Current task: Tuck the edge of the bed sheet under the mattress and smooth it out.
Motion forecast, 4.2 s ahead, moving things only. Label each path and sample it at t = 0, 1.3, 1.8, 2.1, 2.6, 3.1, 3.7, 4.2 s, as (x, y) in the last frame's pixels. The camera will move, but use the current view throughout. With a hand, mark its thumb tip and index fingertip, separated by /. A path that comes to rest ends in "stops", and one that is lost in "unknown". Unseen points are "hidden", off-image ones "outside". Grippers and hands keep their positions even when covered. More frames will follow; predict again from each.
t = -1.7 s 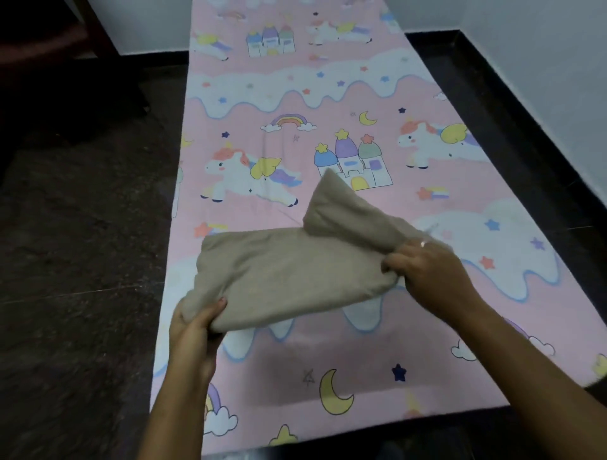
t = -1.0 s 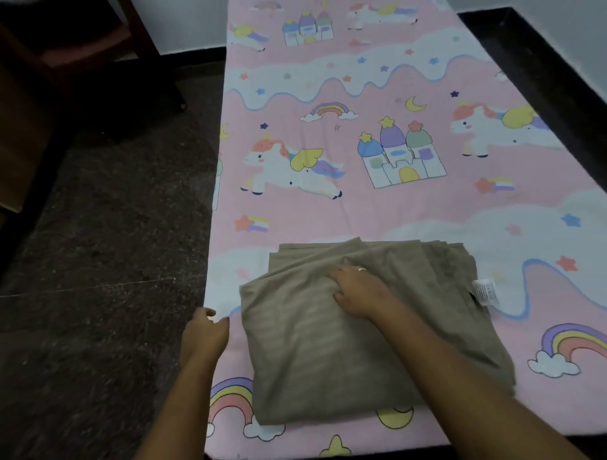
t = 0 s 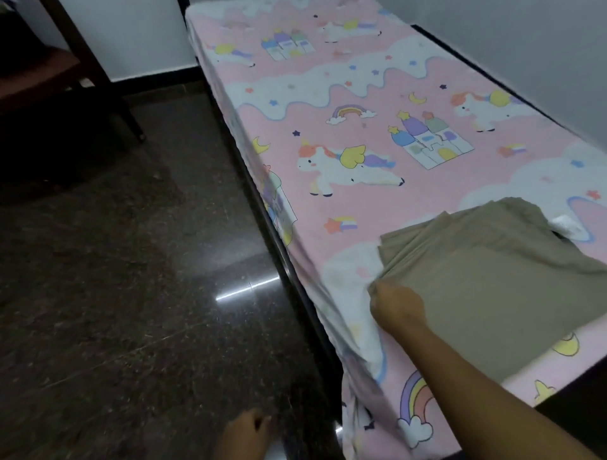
gray blanket: (488, 285) (442, 282) stops
pink unicorn bed sheet: (389, 152) (356, 124) (355, 131) (326, 108) (334, 147) (357, 213) (347, 254) (342, 263)
left hand: (272, 408)/(272, 420) (262, 161)/(269, 174) (244, 175)/(247, 178) (232, 186)/(238, 184) (250, 217)/(254, 217) (294, 280)/(299, 282) (321, 339)/(326, 337) (344, 358)/(347, 362)
right hand: (385, 289)/(381, 290) (293, 156)/(299, 150) (297, 133)/(310, 125) (224, 148)/(227, 140) (254, 199)/(257, 187) (351, 424)/(363, 455) (370, 391)/(369, 397) (373, 393)/(374, 390)

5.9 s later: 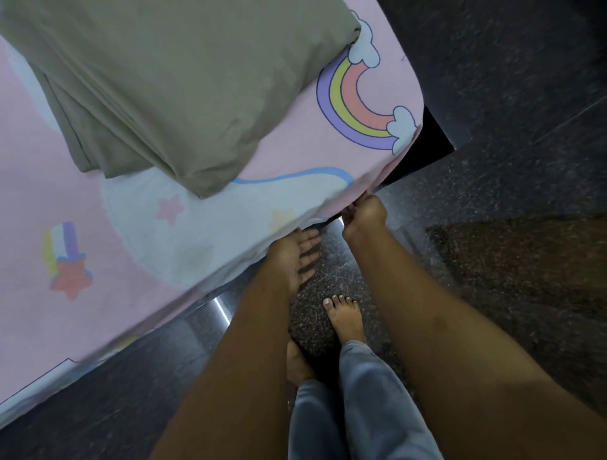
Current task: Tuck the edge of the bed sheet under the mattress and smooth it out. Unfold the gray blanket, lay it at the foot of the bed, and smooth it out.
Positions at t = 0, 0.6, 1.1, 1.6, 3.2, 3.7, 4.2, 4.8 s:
pink unicorn bed sheet: (142, 237) (124, 234) (112, 242) (86, 226) hidden hidden hidden hidden
left hand: (300, 228)/(320, 230) (276, 244)/(286, 237) (237, 256)/(244, 252) (255, 268)/(257, 276) unknown
right hand: (361, 191)/(350, 187) (336, 199)/(319, 206) (361, 189)/(359, 183) (347, 253)/(345, 248) unknown

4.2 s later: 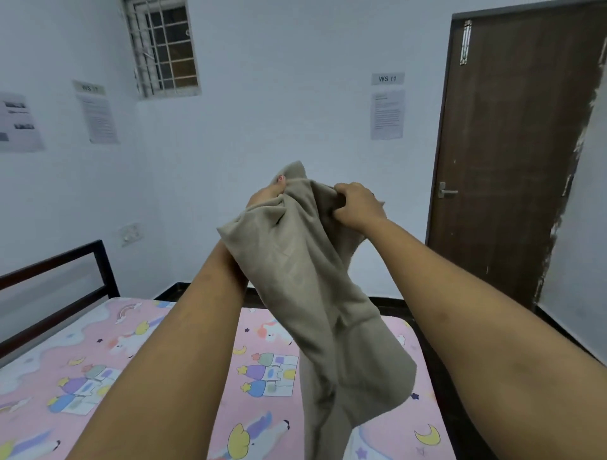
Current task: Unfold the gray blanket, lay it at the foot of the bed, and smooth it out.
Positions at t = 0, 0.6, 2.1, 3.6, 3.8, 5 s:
gray blanket: (322, 304) (259, 279) (283, 281) (263, 287) (261, 288) (276, 297)
left hand: (285, 178)/(298, 188) (223, 179)/(237, 183) (246, 182)/(256, 180) (245, 214)/(249, 211) (240, 199)/(253, 195) (245, 217)/(244, 209)
right hand: (343, 213)/(331, 207) (301, 194)/(281, 192) (275, 184)/(270, 182) (293, 186)/(287, 189) (264, 229)/(283, 215) (341, 254)/(340, 246)

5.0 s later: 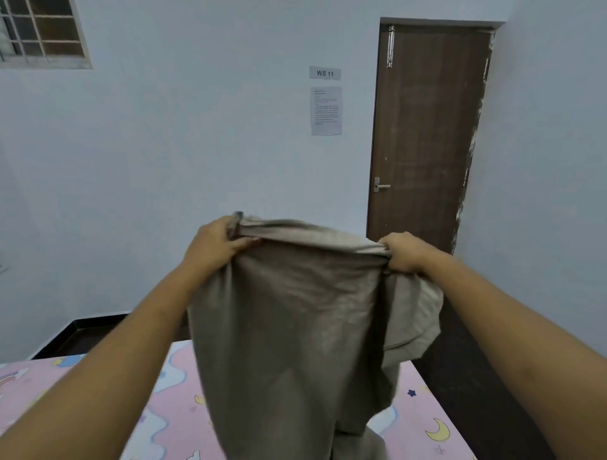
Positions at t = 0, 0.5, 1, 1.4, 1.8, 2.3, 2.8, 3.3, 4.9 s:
gray blanket: (303, 337) (298, 336) (301, 331) (303, 348) (302, 373) (314, 399) outside (340, 413) (313, 223)
left hand: (253, 236)/(245, 225) (197, 215)/(194, 231) (197, 215)/(190, 223) (216, 204)/(227, 209) (286, 295)/(269, 260) (250, 296)/(256, 292) (259, 389)/(255, 388) (309, 333)/(321, 339) (277, 106)/(266, 95)
right hand: (384, 271)/(377, 261) (392, 259)/(400, 249) (425, 226)/(421, 231) (420, 234)/(411, 228) (372, 282)/(390, 281) (388, 321)/(385, 312) (395, 398)/(396, 393) (362, 375)/(355, 382) (378, 106)/(378, 96)

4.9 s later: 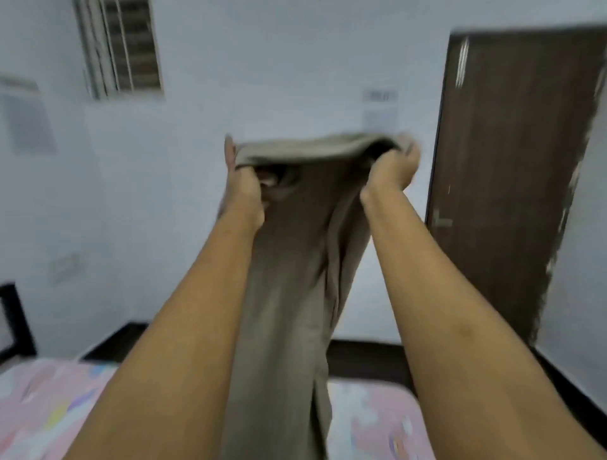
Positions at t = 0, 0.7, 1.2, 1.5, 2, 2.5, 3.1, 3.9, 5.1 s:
gray blanket: (289, 294) (316, 361) outside outside outside outside (339, 452) outside outside
left hand: (247, 150)/(242, 137) (263, 282)/(260, 246) outside outside outside outside outside/(277, 432) outside unknown
right hand: (392, 148)/(392, 134) (402, 282)/(392, 256) outside outside outside outside outside/(389, 440) outside unknown

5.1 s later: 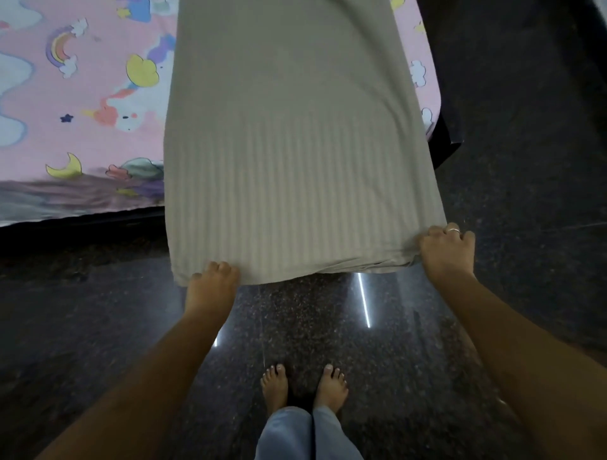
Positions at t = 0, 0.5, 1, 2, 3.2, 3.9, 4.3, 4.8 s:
gray blanket: (294, 128) (297, 160) (295, 166) (286, 72) (295, 37) (283, 44) (293, 36) (292, 47)
left hand: (226, 280)/(230, 272) (235, 291)/(239, 287) (258, 272)/(247, 288) (276, 233)/(279, 236) (363, 117)/(345, 90) (365, 115)/(346, 90) (365, 114)/(348, 89) (363, 116)/(351, 83)
right hand: (434, 247)/(425, 241) (430, 262)/(426, 255) (420, 261)/(420, 251) (407, 177)/(404, 173) (397, 69)/(394, 76) (429, 136)/(434, 148) (420, 93)/(431, 109) (402, 59)/(410, 73)

